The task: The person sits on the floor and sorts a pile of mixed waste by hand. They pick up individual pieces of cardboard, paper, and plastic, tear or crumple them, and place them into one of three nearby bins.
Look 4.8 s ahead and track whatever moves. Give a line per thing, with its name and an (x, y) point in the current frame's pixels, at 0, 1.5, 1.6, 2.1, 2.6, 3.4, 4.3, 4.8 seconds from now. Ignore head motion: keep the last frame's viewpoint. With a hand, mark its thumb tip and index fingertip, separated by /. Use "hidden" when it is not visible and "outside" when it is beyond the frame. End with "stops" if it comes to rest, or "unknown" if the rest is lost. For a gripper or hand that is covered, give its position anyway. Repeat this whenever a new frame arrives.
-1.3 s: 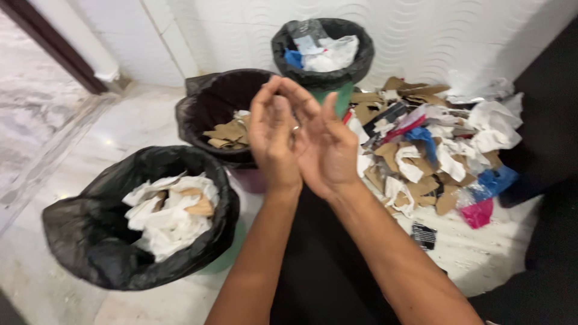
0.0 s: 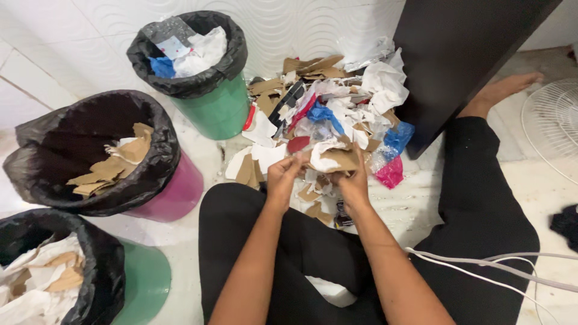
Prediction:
brown paper piece with red print: (336, 161) (335, 171) (331, 172) (330, 176) (312, 171) (87, 202) (29, 285) (29, 285)
white tissue: (325, 153) hidden hidden (303, 180) stops
left hand: (301, 157)/(308, 160) (312, 162)/(323, 154) (324, 170)/(322, 157) (324, 169)/(326, 158) (308, 168)/(309, 156) (6, 229)/(29, 187) outside (127, 155)/(144, 116)
right hand: (328, 174)/(351, 143) (362, 173)/(348, 167) (357, 168)/(346, 161) (325, 176)/(325, 167) (332, 166)/(323, 155) (99, 186)/(79, 173) outside (212, 121)/(178, 117)

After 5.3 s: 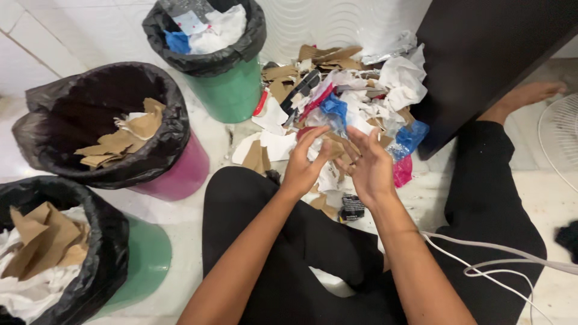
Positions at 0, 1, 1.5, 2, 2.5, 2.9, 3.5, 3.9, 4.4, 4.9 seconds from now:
white tissue: (325, 176) (325, 168) (328, 168) (326, 171) (325, 170) (330, 175) (321, 171) (281, 172) (85, 178) outside
left hand: (331, 145)/(328, 128) (332, 180)/(326, 165) (326, 167)/(325, 155) (314, 152)/(330, 152) (321, 168)/(326, 151) (325, 163)/(339, 159) (310, 155)/(319, 143) (254, 163)/(274, 144) (20, 179)/(52, 141) outside
right hand: (380, 130)/(347, 129) (344, 163)/(336, 169) (347, 161)/(336, 166) (331, 162)/(327, 155) (336, 166)/(350, 144) (350, 157)/(329, 154) (342, 157)/(317, 151) (313, 149)/(281, 145) (120, 119)/(82, 119) outside

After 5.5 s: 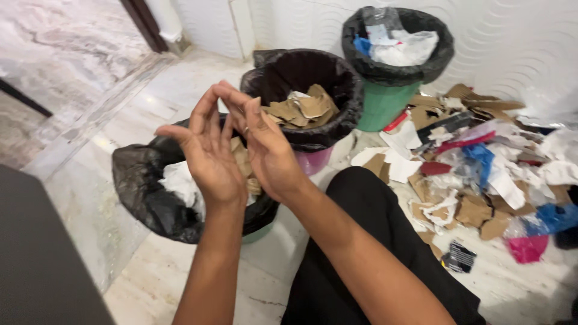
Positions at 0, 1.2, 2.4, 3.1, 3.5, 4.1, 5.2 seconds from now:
black printed wrapper scrap: (460, 257) (460, 257) (482, 230) hidden hidden hidden hidden
small brown cardboard piece: hidden hidden (453, 218) (460, 213) (461, 208) (411, 114) (298, 110)
left hand: (159, 136)/(213, 91) (482, 205)/(476, 197) (467, 225)/(463, 218) (458, 196)/(473, 201) (450, 193)/(468, 196) (392, 110)/(405, 102) (321, 60)/(324, 56)
right hand: (261, 104)/(223, 92) (487, 230)/(494, 227) (506, 227)/(508, 226) (525, 223)/(508, 215) (517, 217)/(485, 199) (467, 116)/(425, 102) (375, 49)/(349, 51)

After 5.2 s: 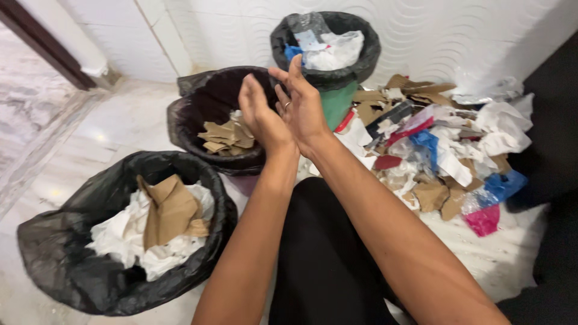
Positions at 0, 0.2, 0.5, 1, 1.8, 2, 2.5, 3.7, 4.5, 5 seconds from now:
clear crumpled plastic film: (411, 161) (411, 161) (410, 164) (408, 170) (418, 194) (428, 205) (419, 194) (407, 203) (374, 49) (335, 43)
left hand: (247, 82)/(253, 74) (325, 77)/(346, 67) (399, 113)/(418, 112) (404, 193)/(403, 180) (419, 196)/(415, 188) (432, 203)/(425, 193) (421, 193)/(419, 184) (397, 185)/(407, 183) (350, 27)/(361, 35) (309, 8)/(307, 19)
right hand: (299, 63)/(278, 65) (346, 78)/(320, 68) (443, 102)/(403, 104) (459, 169)/(439, 172) (444, 197)/(437, 198) (453, 195)/(448, 192) (441, 201)/(445, 190) (446, 196)/(429, 188) (413, 30)/(385, 31) unknown

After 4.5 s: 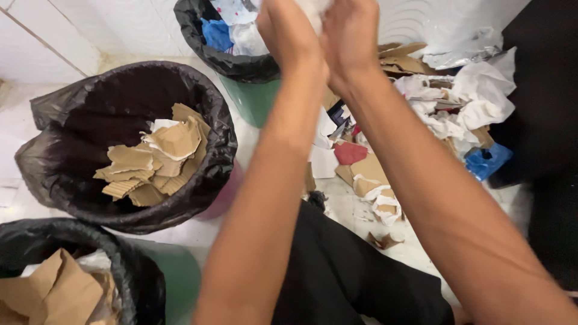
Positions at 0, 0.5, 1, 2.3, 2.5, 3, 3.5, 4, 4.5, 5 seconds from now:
clear crumpled plastic film: (313, 13) (266, 10) hidden outside stops
colorful printed card with white back: (322, 162) (322, 162) (322, 162) (322, 156) (323, 156) (335, 166) (354, 136) (396, 160) (397, 168) (402, 176)
left hand: outside outside outside (322, 179)/(306, 140) (316, 175)/(308, 142) (341, 188)/(332, 149) (337, 151)/(338, 140) (374, 165)/(375, 154) (387, 173)/(380, 157) (383, 183)/(388, 170)

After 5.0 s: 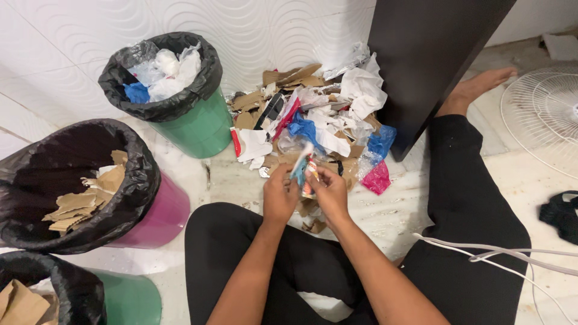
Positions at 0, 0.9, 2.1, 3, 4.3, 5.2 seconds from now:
colorful printed card with white back: (303, 170) (312, 174) (69, 120) (95, 174) (107, 182) (107, 182)
blue plastic scrap: (303, 129) (303, 129) (303, 129) (303, 129) (303, 129) (306, 180)
white paper strip: (332, 138) (332, 138) (332, 138) (332, 138) (320, 127) (324, 166)
left hand: (295, 179)/(295, 168) (303, 182)/(301, 181) (48, 125)/(24, 111) outside/(7, 142) (285, 166)/(279, 158) (291, 170)/(288, 166)
right hand: (307, 173)/(306, 171) (311, 181)/(311, 174) (72, 123)/(53, 114) (9, 141)/(21, 142) (314, 144)/(326, 111) (317, 171)/(318, 166)

